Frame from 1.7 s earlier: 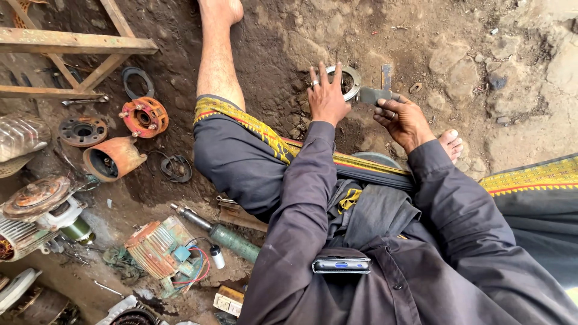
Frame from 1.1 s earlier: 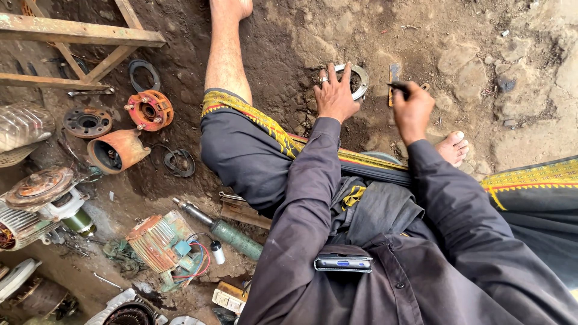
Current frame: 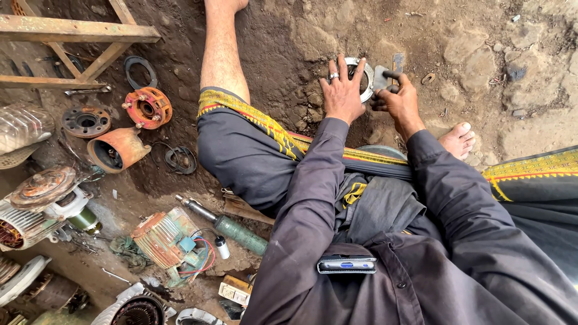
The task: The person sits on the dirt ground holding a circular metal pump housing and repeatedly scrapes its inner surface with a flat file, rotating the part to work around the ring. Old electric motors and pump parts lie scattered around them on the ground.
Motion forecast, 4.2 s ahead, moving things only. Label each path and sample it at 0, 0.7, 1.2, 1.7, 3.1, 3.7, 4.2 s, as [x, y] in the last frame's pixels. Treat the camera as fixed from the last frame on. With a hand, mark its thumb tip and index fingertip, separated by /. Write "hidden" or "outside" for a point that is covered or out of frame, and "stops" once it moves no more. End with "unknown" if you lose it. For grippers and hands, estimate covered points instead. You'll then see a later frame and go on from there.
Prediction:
flat metal scraper: [382, 81] [380, 82] [381, 90] [379, 88] [369, 82] stops
left hand: [357, 105]/[363, 56] [356, 109]/[362, 59] [371, 97]/[364, 60] [365, 97]/[363, 58] [343, 105]/[360, 52] stops
right hand: [379, 89]/[385, 72] [376, 86]/[374, 97] [376, 91]/[379, 100] [375, 91]/[378, 97] [370, 87]/[374, 88] [370, 86]/[374, 85] [375, 85]/[370, 85]

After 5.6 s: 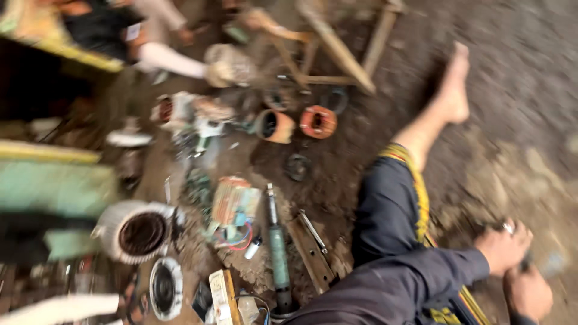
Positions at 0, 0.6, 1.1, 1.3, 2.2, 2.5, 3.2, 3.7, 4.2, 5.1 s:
circular metal pump housing: hidden [501, 250] [505, 248] [507, 247] [506, 243] [500, 250] [489, 250] [490, 250] [493, 250] [487, 251]
flat metal scraper: [526, 263] hidden hidden hidden [510, 253] [506, 256] [495, 263] [498, 262] [500, 264] [490, 267]
left hand: [483, 68]/[478, 20] [475, 50]/[460, 20] [481, 71]/[467, 39] [515, 224]/[526, 183] [497, 256]/[524, 222] [490, 259]/[521, 224] [479, 261]/[512, 227] [486, 261]/[514, 228] [489, 263]/[513, 229] [478, 265]/[510, 227]
right hand: [509, 253]/[519, 267] [506, 240]/[512, 254] [502, 233]/[508, 247] [508, 242]/[514, 256] [498, 251]/[505, 262] [496, 263]/[501, 268] [497, 262]/[500, 270] [500, 256]/[503, 265] [503, 257]/[505, 268] [497, 266]/[499, 275]

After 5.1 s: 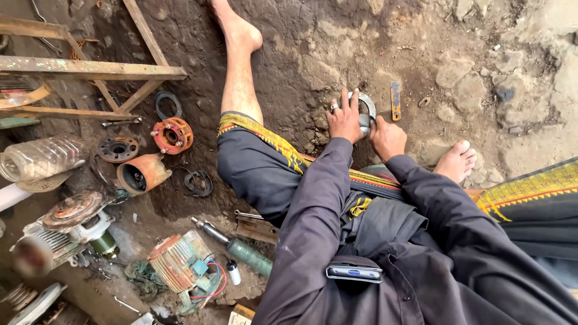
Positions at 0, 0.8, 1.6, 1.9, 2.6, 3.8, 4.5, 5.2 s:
circular metal pump housing: [358, 113] [354, 110] [347, 92] [337, 100] [362, 104] stops
flat metal scraper: [368, 121] [398, 107] [395, 107] [392, 110] [405, 102] [386, 116] [379, 119] [378, 113]
left hand: [361, 127]/[356, 84] [356, 135]/[366, 82] [337, 78]/[321, 78] [333, 95]/[303, 78] [371, 102]/[339, 80] [374, 127]/[340, 83] stops
right hand: [370, 117]/[376, 122] [399, 106]/[400, 104] [397, 103]/[397, 100] [386, 108]/[392, 93] [397, 98]/[400, 90] [377, 120]/[381, 113] [378, 133]/[375, 113] [380, 138]/[373, 105]

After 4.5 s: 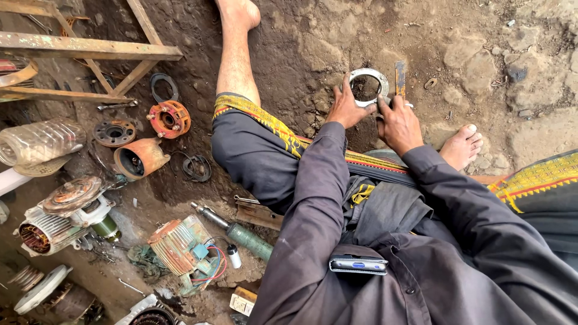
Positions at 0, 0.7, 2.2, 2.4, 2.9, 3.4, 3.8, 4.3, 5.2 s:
flat metal scraper: [383, 102] [382, 96] [382, 97] [381, 93] [379, 98] [375, 99] [384, 97] [377, 90] [387, 89]
right hand: [382, 116]/[379, 95] [384, 122]/[377, 87] [385, 113]/[380, 97] [383, 113]/[378, 98] [392, 119]/[375, 101] [403, 116]/[375, 104] [412, 109]/[375, 104] [397, 120]/[374, 96] [383, 99]/[389, 96]

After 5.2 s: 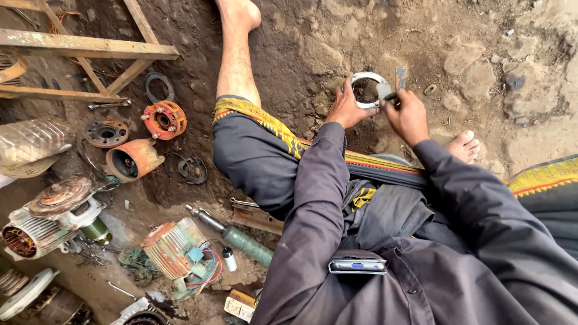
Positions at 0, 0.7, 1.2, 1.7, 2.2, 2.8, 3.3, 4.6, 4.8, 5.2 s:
flat metal scraper: [387, 94] [378, 96] [373, 100] [379, 100] [375, 100] [392, 99] [396, 96] [381, 99] [376, 100] [370, 104]
right hand: [382, 104]/[387, 101] [376, 97]/[384, 82] [366, 105]/[377, 95] [374, 108]/[378, 99] [374, 108]/[372, 100] [389, 110]/[391, 99] [402, 94]/[397, 95] [380, 103]/[383, 96] [376, 100]/[374, 97] [379, 101]/[372, 99]

